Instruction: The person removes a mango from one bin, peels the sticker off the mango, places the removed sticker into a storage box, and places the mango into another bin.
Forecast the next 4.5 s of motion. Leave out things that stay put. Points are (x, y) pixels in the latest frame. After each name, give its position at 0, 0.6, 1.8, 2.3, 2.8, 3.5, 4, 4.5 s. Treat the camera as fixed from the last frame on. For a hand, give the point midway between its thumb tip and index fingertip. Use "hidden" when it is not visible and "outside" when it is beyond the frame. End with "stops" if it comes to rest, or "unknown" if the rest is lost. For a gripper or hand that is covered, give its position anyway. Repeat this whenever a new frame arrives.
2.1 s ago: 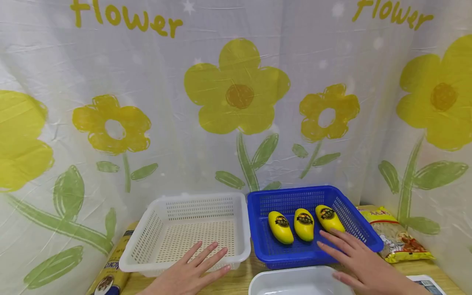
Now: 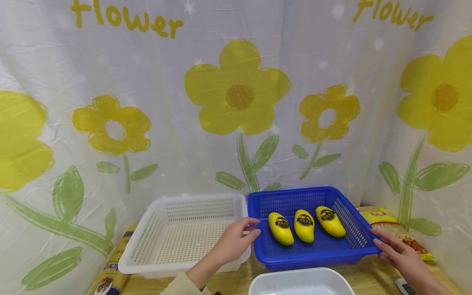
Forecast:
yellow mango: (280, 229) (280, 229) (282, 229) (282, 228) (282, 228) (286, 220) (286, 206) (262, 214)
dark oval fruit sticker: (282, 222) (282, 222) (283, 221) (282, 219) (282, 220) (287, 213) (286, 199) (263, 208)
left hand: (254, 224) (266, 206) (278, 219) (277, 221) (277, 219) (282, 212) (281, 198) (258, 208)

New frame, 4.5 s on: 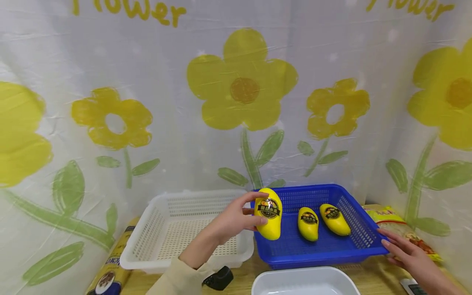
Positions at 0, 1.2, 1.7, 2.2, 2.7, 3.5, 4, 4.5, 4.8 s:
yellow mango: (268, 214) hidden outside outside stops
dark oval fruit sticker: (268, 208) hidden outside outside stops
right hand: (372, 231) (372, 230) (372, 231) (372, 231) (369, 227) (254, 283) (226, 288) (222, 292) (221, 294)

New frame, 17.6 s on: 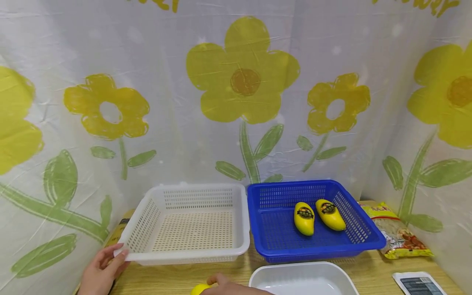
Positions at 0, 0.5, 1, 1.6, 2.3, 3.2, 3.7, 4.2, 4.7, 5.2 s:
yellow mango: hidden hidden (203, 293) (218, 274) (222, 225) (208, 238) (209, 238) (207, 238) (211, 236) (214, 235)

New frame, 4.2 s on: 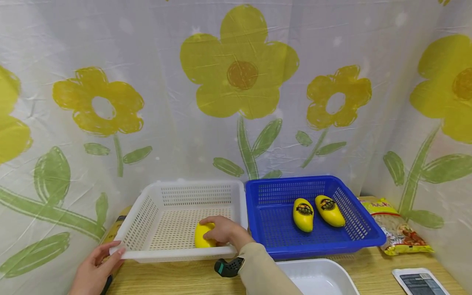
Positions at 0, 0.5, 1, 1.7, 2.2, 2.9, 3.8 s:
left hand: (120, 243) (120, 243) (120, 242) (120, 243) (121, 242) (123, 242) (122, 219)
right hand: (197, 230) (201, 222) (213, 205) (275, 252) (333, 245) (367, 229) (366, 228)

